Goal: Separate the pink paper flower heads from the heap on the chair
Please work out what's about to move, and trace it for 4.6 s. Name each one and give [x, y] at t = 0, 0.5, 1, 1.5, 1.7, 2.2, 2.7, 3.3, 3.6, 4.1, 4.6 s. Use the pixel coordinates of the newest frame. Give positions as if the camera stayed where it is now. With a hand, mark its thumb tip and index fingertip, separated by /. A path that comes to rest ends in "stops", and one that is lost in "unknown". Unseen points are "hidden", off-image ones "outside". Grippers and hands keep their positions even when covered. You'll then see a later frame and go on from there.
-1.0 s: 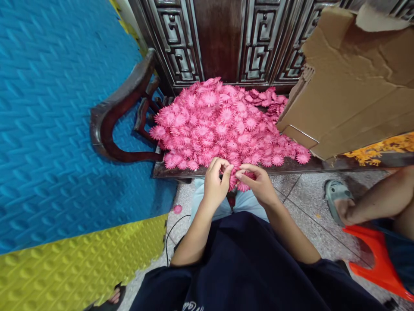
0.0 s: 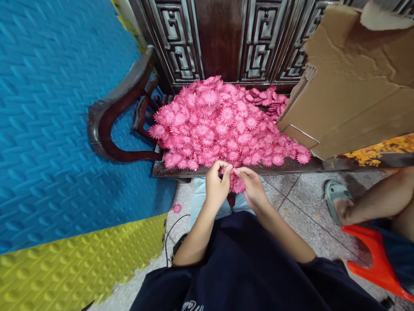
bunch of pink paper flowers: [237, 181] [232, 177] [228, 180] [231, 181] [234, 181] [247, 175] [254, 170] [249, 173] [247, 177] stops
pink paper flower head: hidden hidden [210, 175] [215, 175] [218, 174] [230, 170] [201, 82] hidden hidden hidden hidden
left hand: [231, 165]/[230, 170] [216, 168]/[218, 171] [202, 180]/[205, 183] [209, 179]/[211, 179] [214, 179]/[213, 178] [221, 174]/[223, 177] [200, 86]/[194, 87] [249, 167]/[247, 164] [247, 172]/[245, 170] [243, 172]/[243, 175] [243, 166]/[241, 172]
right hand: [235, 171]/[234, 172] [234, 173]/[235, 177] [232, 175]/[233, 180] [231, 175]/[229, 174] [234, 177]/[233, 174] [249, 171]/[250, 171] [257, 166]/[257, 167] [248, 166]/[248, 168] [246, 169]/[247, 174] [244, 172]/[243, 178] [246, 169]/[244, 174]

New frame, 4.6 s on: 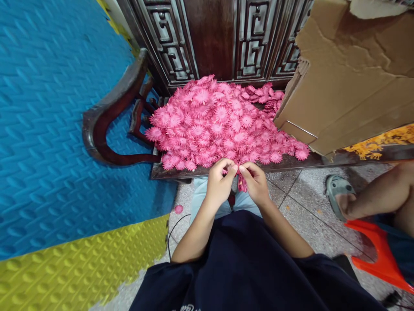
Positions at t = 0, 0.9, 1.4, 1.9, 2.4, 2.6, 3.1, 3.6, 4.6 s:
bunch of pink paper flowers: [241, 177] [243, 174] [242, 176] [239, 177] [241, 177] [245, 174] [245, 168] [241, 165] [241, 176]
pink paper flower head: hidden hidden hidden hidden hidden [233, 166] [188, 68] hidden hidden
left hand: [237, 165]/[236, 171] [239, 167]/[237, 167] [236, 169]/[234, 170] [231, 167]/[232, 171] [233, 168]/[233, 169] [226, 165]/[228, 168] [182, 75]/[184, 82] [235, 157]/[236, 157] [236, 165]/[235, 167]
right hand: [240, 168]/[239, 174] [240, 166]/[240, 166] [237, 170]/[237, 169] [236, 169]/[234, 167] [236, 168]/[235, 166] [245, 164]/[244, 167] [248, 160]/[246, 162] [243, 156]/[243, 156] [240, 165]/[236, 164]

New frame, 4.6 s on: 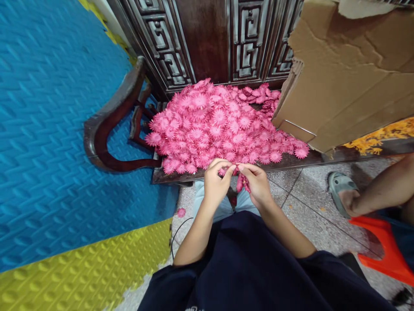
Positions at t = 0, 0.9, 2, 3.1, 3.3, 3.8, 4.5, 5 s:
bunch of pink paper flowers: [241, 177] [247, 169] [239, 177] [245, 168] [248, 166] [242, 124] [237, 176] [241, 178]
pink paper flower head: hidden hidden hidden [227, 162] [216, 158] [223, 161] hidden hidden
left hand: [235, 166]/[234, 169] [169, 115]/[166, 114] [237, 168]/[234, 169] [221, 162]/[221, 168] [212, 161]/[213, 167] [218, 163]/[219, 169] [226, 168]/[225, 172] [232, 169]/[230, 172]
right hand: [239, 166]/[236, 165] [252, 161]/[253, 166] [238, 167]/[238, 167] [250, 161]/[251, 167] [253, 160]/[254, 164] [242, 112]/[244, 108] [227, 168]/[227, 164] [234, 168]/[232, 169]

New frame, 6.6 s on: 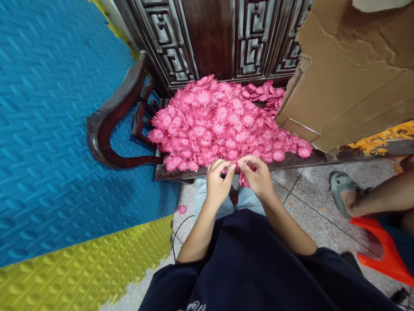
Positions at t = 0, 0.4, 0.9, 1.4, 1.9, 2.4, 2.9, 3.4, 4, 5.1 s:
bunch of pink paper flowers: [242, 174] [242, 174] [242, 175] [244, 175] [242, 176] [242, 176] [241, 175] [241, 178] [250, 165] [251, 121]
pink paper flower head: hidden hidden hidden hidden hidden hidden hidden hidden [219, 162] [229, 166]
left hand: [234, 165]/[234, 167] [233, 165]/[233, 166] [233, 164]/[233, 165] [237, 167]/[236, 166] [232, 167]/[231, 169] [234, 166]/[232, 165] [235, 166]/[229, 170] [234, 172]/[227, 176] [213, 160]/[209, 166] [224, 161]/[218, 162]
right hand: [238, 162]/[237, 165] [236, 164]/[235, 164] [236, 164]/[236, 167] [238, 165]/[238, 167] [234, 167]/[233, 166] [235, 167]/[234, 170] [236, 167]/[233, 160] [233, 173]/[234, 174] [249, 159]/[254, 169] [247, 115]/[248, 115]

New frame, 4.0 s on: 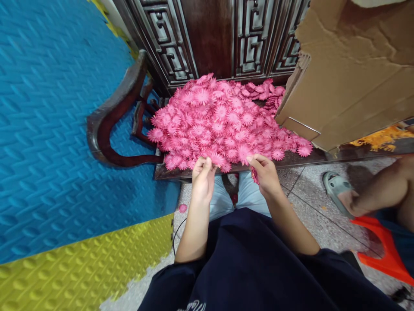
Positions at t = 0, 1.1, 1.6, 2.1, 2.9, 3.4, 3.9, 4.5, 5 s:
bunch of pink paper flowers: [249, 163] [250, 119] [241, 168] [240, 176] stops
pink paper flower head: [217, 161] [228, 165] hidden hidden hidden hidden hidden hidden hidden
left hand: [212, 159]/[208, 165] [222, 160]/[217, 160] [231, 161]/[223, 161] [230, 165]/[223, 166] [230, 166]/[225, 162] [218, 160]/[211, 157] [219, 157]/[215, 154] [233, 166]/[231, 161] [231, 164]/[232, 168]
right hand: [247, 158]/[252, 168] [246, 114]/[247, 114] [234, 156]/[233, 154] [229, 171]/[230, 169] [234, 169]/[234, 172] [235, 164]/[232, 165] [236, 161]/[233, 163] [237, 164]/[235, 168] [234, 165]/[234, 169]

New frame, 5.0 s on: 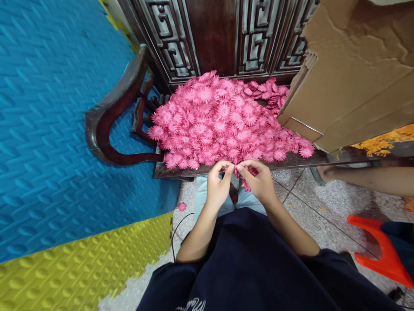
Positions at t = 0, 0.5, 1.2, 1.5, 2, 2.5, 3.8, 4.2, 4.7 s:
bunch of pink paper flowers: [243, 175] [242, 176] [239, 174] [245, 168] [247, 163] [242, 162] [232, 151] [238, 163] [233, 170]
pink paper flower head: hidden hidden hidden [219, 165] [222, 159] [162, 107] hidden hidden hidden
left hand: [234, 165]/[235, 169] [230, 167]/[231, 171] [227, 168]/[229, 173] [210, 164]/[213, 168] [217, 160]/[217, 161] [162, 105]/[170, 113] [232, 161]/[230, 158] [233, 162]/[232, 163] [224, 164]/[223, 159]
right hand: [237, 166]/[237, 170] [235, 169]/[235, 174] [236, 171]/[239, 177] [250, 164]/[250, 170] [250, 160]/[249, 165] [243, 159]/[244, 162] [229, 135]/[229, 143] [242, 150]/[234, 152] [234, 176]/[232, 175]

